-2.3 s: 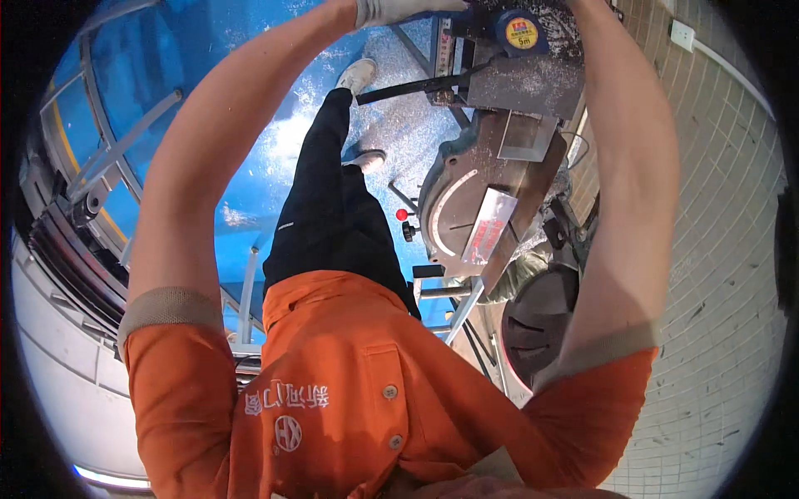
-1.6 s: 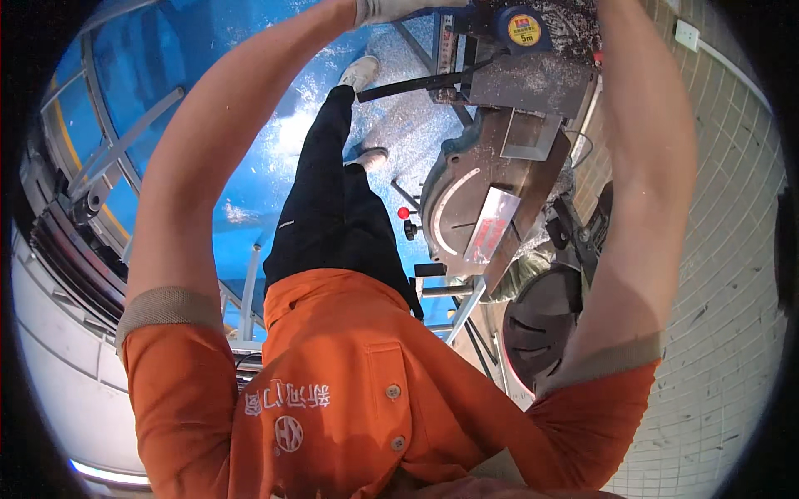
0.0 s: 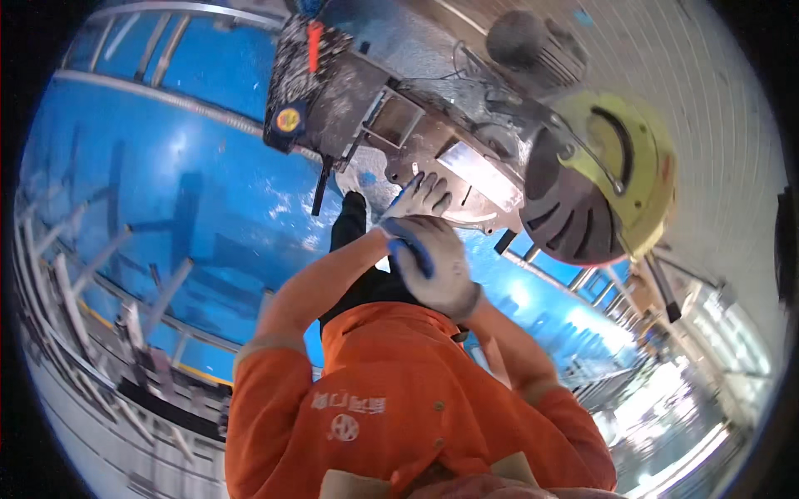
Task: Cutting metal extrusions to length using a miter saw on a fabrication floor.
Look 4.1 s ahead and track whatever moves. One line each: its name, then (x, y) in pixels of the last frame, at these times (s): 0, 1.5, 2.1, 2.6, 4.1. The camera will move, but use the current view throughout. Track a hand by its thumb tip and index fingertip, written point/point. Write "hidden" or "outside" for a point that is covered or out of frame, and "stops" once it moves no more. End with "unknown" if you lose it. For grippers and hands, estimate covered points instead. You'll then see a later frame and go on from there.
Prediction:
yellow miter saw head with handle: (602, 177) (602, 177) (566, 180) (515, 171) (630, 214)
short dark metal extrusion with printed film: (479, 175) (475, 164) (453, 145) hidden (437, 152)
left hand: (423, 206)/(435, 189) (429, 162)/(448, 151) (420, 143)/(436, 134) (406, 132)/(410, 124) (410, 150)/(422, 127)
right hand: (399, 248)/(392, 226) (429, 188)/(445, 168) (578, 286)/(583, 282) (485, 269)/(497, 264) (675, 235)/(663, 227)

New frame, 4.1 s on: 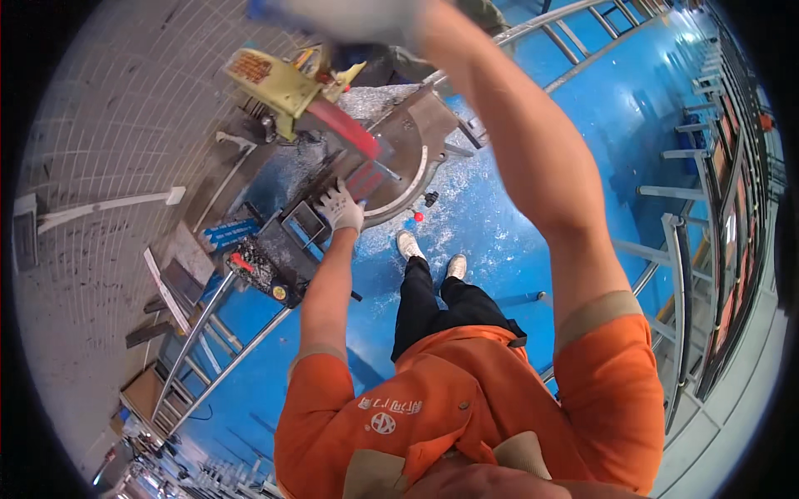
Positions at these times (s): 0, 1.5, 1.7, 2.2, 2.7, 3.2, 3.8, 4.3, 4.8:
yellow miter saw head with handle: (293, 94) hidden hidden hidden hidden hidden (321, 86) stops
short dark metal extrusion with printed film: (362, 182) (595, 142) (626, 146) (721, 182) (718, 244) (717, 249) (737, 228) (675, 102) (573, 120)
left hand: (357, 203)/(340, 188) (602, 144)/(594, 141) (624, 128)/(617, 130) (721, 179)/(717, 181) (684, 142)/(679, 139) (667, 125)/(666, 126) (687, 143)/(680, 142) (671, 97)/(664, 94) (580, 135)/(577, 132)
right hand: (296, 30)/(326, 22) (632, 91)/(645, 81) (674, 94)/(679, 89) (720, 187)/(717, 185) (717, 238)/(717, 236) (712, 257)/(713, 257) (736, 233)/(739, 231) (684, 106)/(674, 94) (591, 115)/(575, 105)

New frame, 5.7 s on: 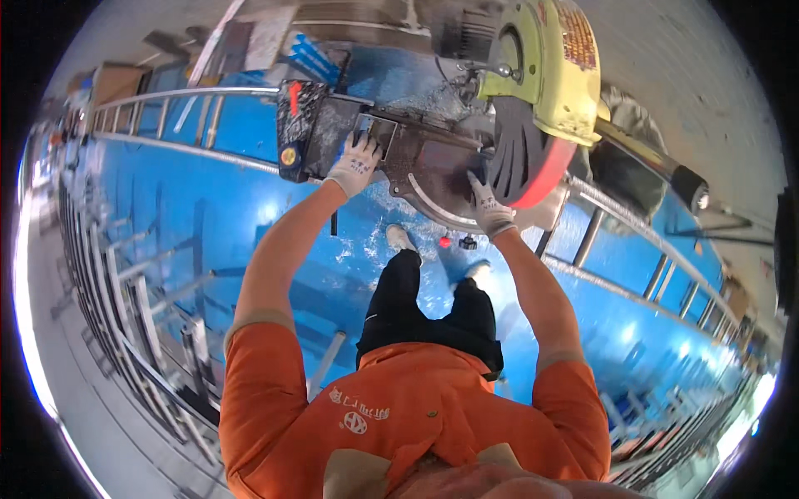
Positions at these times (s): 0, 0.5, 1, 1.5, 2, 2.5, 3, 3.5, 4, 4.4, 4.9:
yellow miter saw head with handle: (547, 100) (547, 100) (547, 100) (554, 119) (520, 168) (505, 157) (517, 152) (541, 83) (527, 77) stops
short dark metal extrusion with printed film: (449, 162) (448, 154) (439, 149) (457, 153) (448, 154) (443, 154) (448, 155) (454, 192) (539, 203) stops
left hand: (374, 166)/(376, 148) (370, 158)/(367, 156) (425, 168)/(440, 154) (438, 162)/(450, 151) (429, 158)/(438, 151) (421, 159)/(429, 151) (426, 160)/(437, 144) (445, 183)/(448, 170) (523, 214)/(526, 208) (467, 250)/(477, 233) (236, 69)/(219, 71)
right hand: (471, 206)/(468, 181) (447, 195)/(455, 173) (420, 182)/(444, 163) (648, 127)/(660, 104) (513, 278)/(527, 263) (496, 266)/(512, 254) (533, 269)/(549, 259) (651, 108)/(617, 126) (564, 297)/(556, 292) (516, 297)/(509, 295) (482, 303)/(479, 305)

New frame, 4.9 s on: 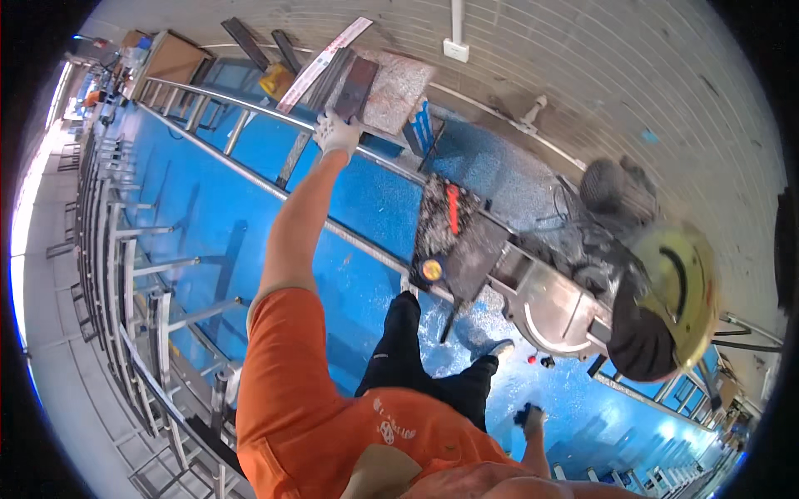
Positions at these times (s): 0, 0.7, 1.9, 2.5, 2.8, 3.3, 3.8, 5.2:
yellow miter saw head with handle: (664, 299) (664, 299) (664, 299) (664, 299) (664, 299) (661, 312) (598, 305) (609, 311)
short dark metal extrusion with printed film: (355, 90) (390, 94) (554, 288) (545, 278) (557, 288) (562, 289) (538, 278) (527, 269)
left hand: (356, 121)/(332, 114) (375, 120)/(378, 109) (490, 278)/(488, 271) (502, 282)/(511, 275) (535, 300)/(549, 287) (529, 290)/(542, 282) (526, 287)/(539, 281) (512, 272)/(524, 265)
right hand: (532, 401)/(528, 401) (501, 419)/(495, 419) (540, 314)/(555, 298) (517, 306)/(540, 287) (534, 316)/(544, 301) (697, 362)/(699, 359) (584, 392)/(591, 387) (579, 388)/(591, 383)

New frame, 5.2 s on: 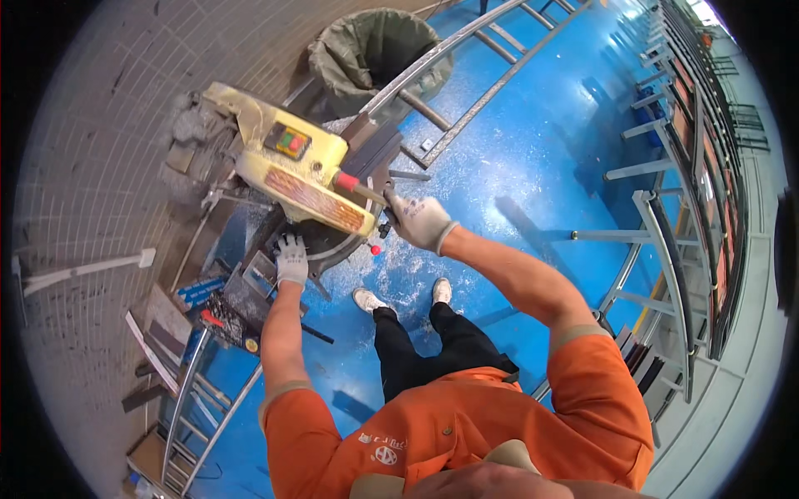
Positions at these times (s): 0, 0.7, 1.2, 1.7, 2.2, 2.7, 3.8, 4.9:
yellow miter saw head with handle: (300, 175) (214, 158) stops
short dark metal extrusion with printed film: (303, 232) (316, 230) (336, 265) (374, 142) (365, 153) stops
short dark metal extrusion with printed film: (169, 341) (169, 341) (169, 341) (167, 343) (167, 346) (166, 348) (286, 290) (308, 219)
left hand: (298, 252)/(296, 238) (320, 252)/(301, 239) (358, 284)/(321, 274) (382, 172)/(354, 148) (375, 220)/(350, 204) (183, 353)/(177, 364) (262, 325)/(262, 314) (285, 288)/(282, 288)
right hand: (392, 208)/(391, 191) (289, 117)/(297, 126) (338, 181)/(346, 175) (432, 144)/(432, 143) (418, 181)/(413, 183) (438, 235)/(438, 238) (302, 297)/(303, 293) (323, 243)/(313, 220)

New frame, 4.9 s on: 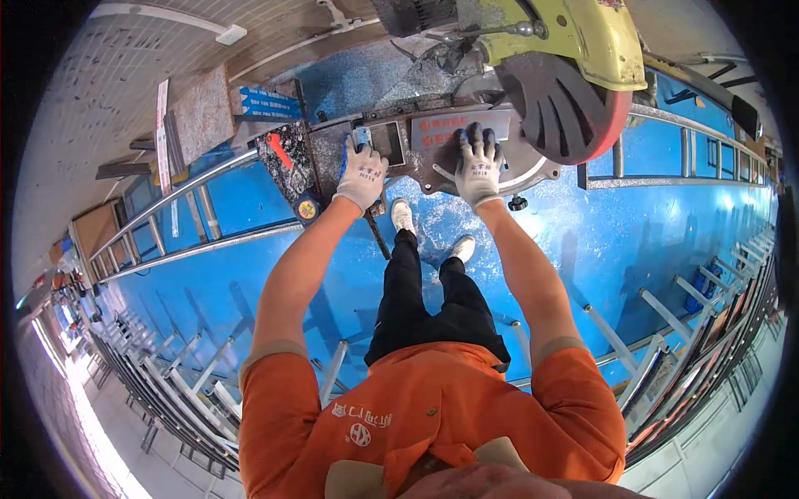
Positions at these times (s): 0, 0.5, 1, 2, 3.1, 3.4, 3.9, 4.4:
yellow miter saw head with handle: (568, 72) (568, 72) (547, 46) (513, 109) (572, 53) (536, 24) stops
short dark metal extrusion with printed film: (459, 130) (454, 129) (483, 127) hidden (478, 131) (455, 140) (499, 248) (602, 137)
left hand: (381, 170)/(377, 167) (450, 153)/(457, 131) (448, 144)/(456, 126) (416, 139)/(416, 130) (446, 137)/(438, 111) (444, 164)/(438, 139) (444, 264)/(437, 243) (548, 149)/(552, 124)
right hand: (454, 162)/(464, 136) (445, 162)/(455, 135) (666, 36)/(661, 19) (548, 213)/(568, 192) (642, 68)/(653, 77) (618, 59)/(596, 77) (489, 141)/(497, 136) (560, 163)/(557, 161)

